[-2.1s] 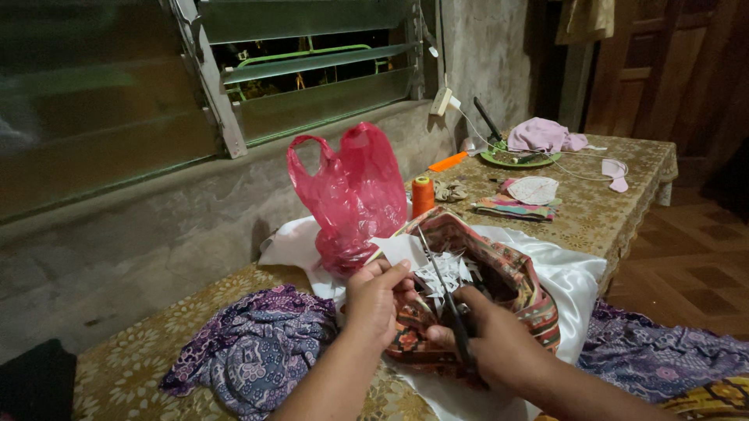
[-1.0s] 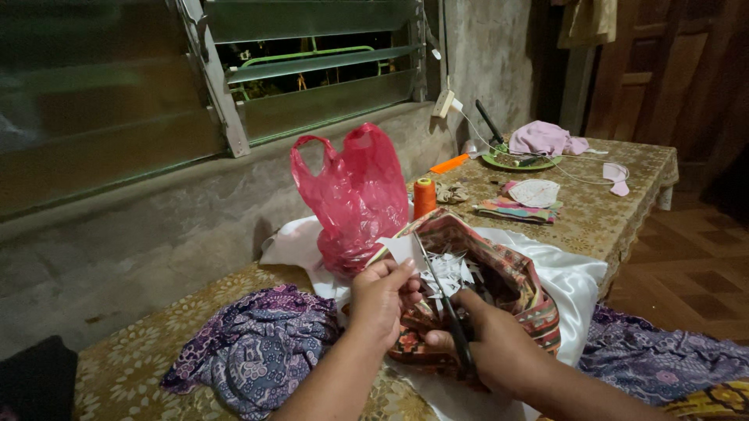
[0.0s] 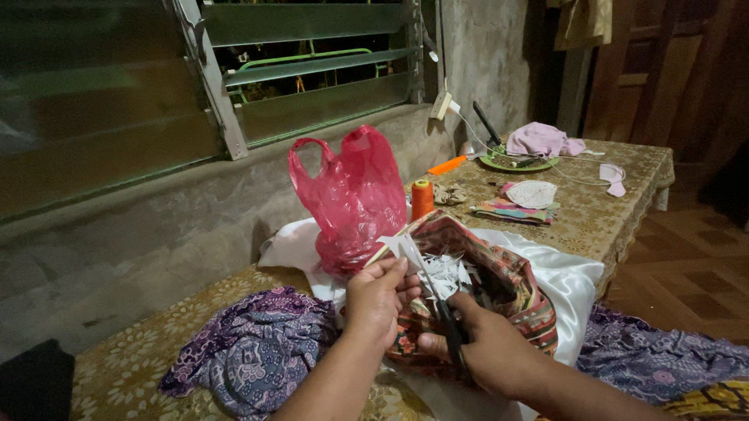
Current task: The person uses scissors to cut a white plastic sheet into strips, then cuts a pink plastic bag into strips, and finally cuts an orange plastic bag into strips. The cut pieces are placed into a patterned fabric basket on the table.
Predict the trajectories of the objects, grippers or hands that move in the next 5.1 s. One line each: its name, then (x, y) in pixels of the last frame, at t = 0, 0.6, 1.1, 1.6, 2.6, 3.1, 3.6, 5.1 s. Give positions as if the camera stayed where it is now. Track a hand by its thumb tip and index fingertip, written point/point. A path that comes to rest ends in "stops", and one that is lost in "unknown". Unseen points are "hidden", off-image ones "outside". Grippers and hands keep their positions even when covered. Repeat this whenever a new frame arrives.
small white sheet: (399, 247) (400, 244) (398, 243) (400, 241) (403, 242) (403, 243) (407, 242) (416, 248)

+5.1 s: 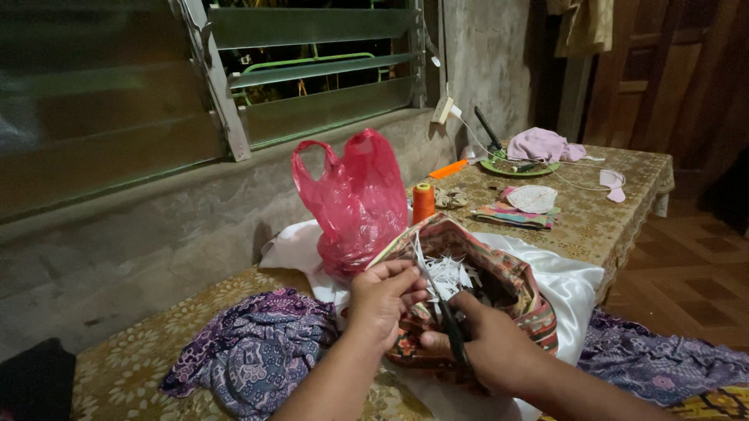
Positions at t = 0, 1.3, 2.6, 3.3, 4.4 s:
black-handled scissors: (444, 306) (442, 310) (467, 297) (478, 303) (467, 306)
left hand: (414, 269)/(415, 266) (407, 266)/(399, 264) (439, 323)/(436, 306) (440, 326)/(442, 317) (437, 306)/(442, 294)
right hand: (425, 342)/(448, 328) (416, 349)/(444, 330) (452, 321)/(458, 320) (462, 333)/(467, 319) (452, 340)/(453, 316)

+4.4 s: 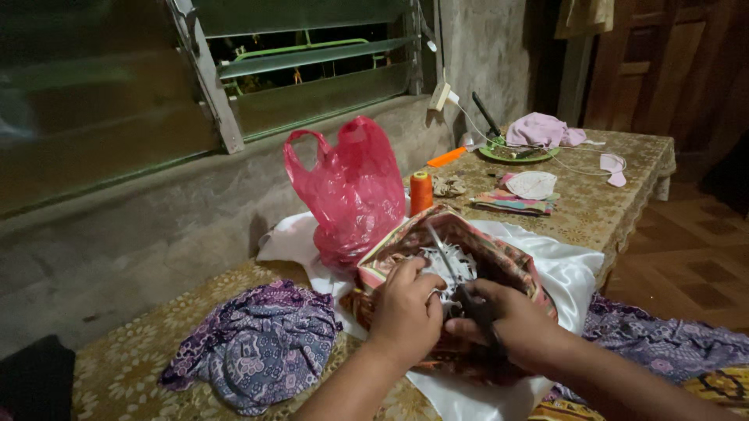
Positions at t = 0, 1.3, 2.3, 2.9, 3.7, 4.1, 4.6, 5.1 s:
black-handled scissors: (465, 294) (509, 212) (474, 263) (466, 275) (469, 265) (474, 267) stops
crumpled purple patterned cloth: (258, 345) (258, 345) (258, 345) (275, 338) (216, 311) (229, 334) (208, 345) (208, 345)
left hand: (434, 295)/(440, 283) (474, 312)/(461, 267) (365, 244)/(367, 243) (295, 317)/(299, 302) (183, 244)/(195, 233) (222, 270)/(203, 247) (381, 255)/(354, 220) (350, 232)/(320, 205)
right hand: (450, 328)/(451, 304) (517, 247)/(521, 212) (468, 294)/(472, 272) (461, 311)/(462, 272) (457, 300)/(461, 270) (461, 297)/(459, 270) (472, 295)/(472, 276) (464, 299)/(468, 276)

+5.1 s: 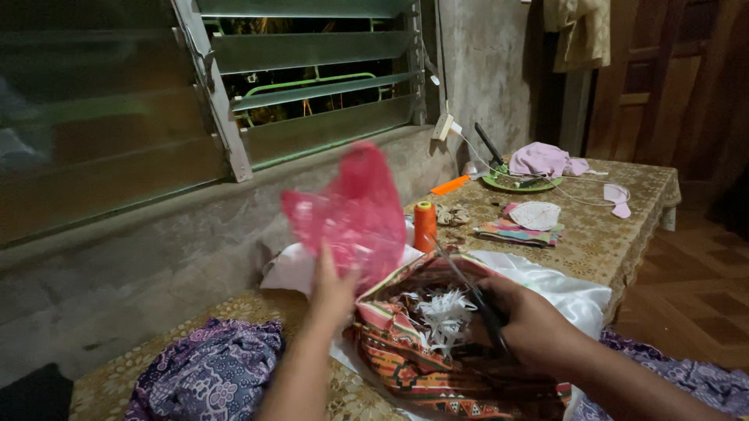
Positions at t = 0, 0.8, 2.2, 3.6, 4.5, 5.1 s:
black-handled scissors: (481, 299) (465, 284) (468, 196) (519, 234) (474, 326) (476, 332)
patterned fabric basket: (459, 337) (459, 337) (453, 323) (461, 343) stops
pink plastic bag: (353, 220) (284, 246) (274, 261) stops
small brown scrap: hidden hidden hidden (440, 249) (415, 296) (421, 299)
left hand: (355, 263)/(326, 236) (236, 240)/(208, 207) (463, 329)/(471, 325) (432, 259)/(428, 255) (420, 301)/(421, 305) (427, 301)/(429, 304)
right hand: (469, 335)/(473, 310) (466, 326)/(454, 284) (481, 211)/(464, 199) (516, 242)/(514, 249) (465, 347)/(472, 343) (465, 357)/(464, 344)

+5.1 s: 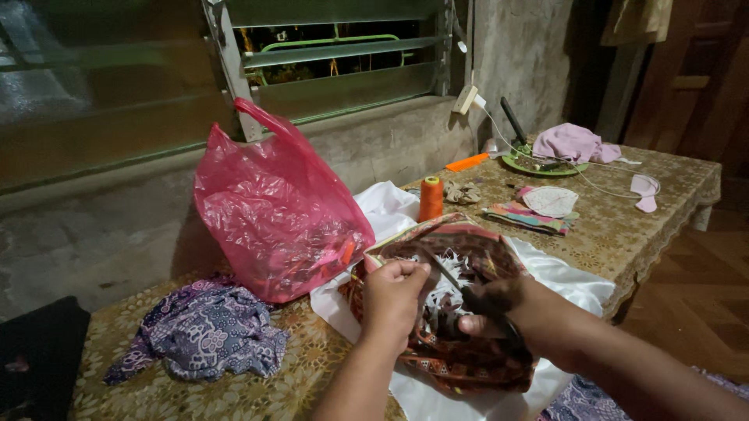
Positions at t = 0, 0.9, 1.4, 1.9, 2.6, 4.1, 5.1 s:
black-handled scissors: (470, 299) (485, 295) (475, 268) (486, 293) (488, 307) (480, 313) (474, 310)
small brown scrap: (421, 263) (422, 267) (446, 280) (418, 251) (427, 258) (423, 267) (423, 267)
left hand: (427, 265)/(429, 269) (418, 269)/(413, 263) (446, 290)/(444, 269) (407, 260)/(414, 265) (415, 265)/(418, 275) (414, 268)/(418, 268) (425, 274)/(418, 272)
right hand: (455, 321)/(458, 310) (465, 320)/(480, 325) (451, 266)/(453, 240) (467, 302)/(488, 326) (471, 330)/(482, 337) (465, 336)/(474, 344) (458, 326)/(481, 348)

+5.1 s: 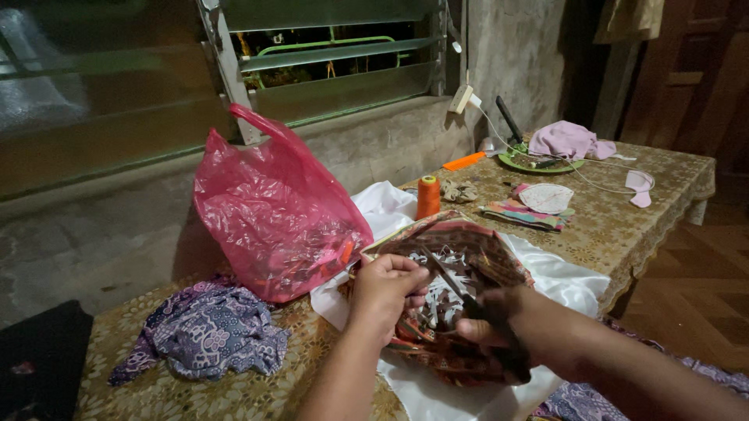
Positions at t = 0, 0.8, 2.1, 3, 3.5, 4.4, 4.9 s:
left hand: (423, 272)/(416, 270) (423, 268)/(413, 269) (410, 261)/(407, 261) stops

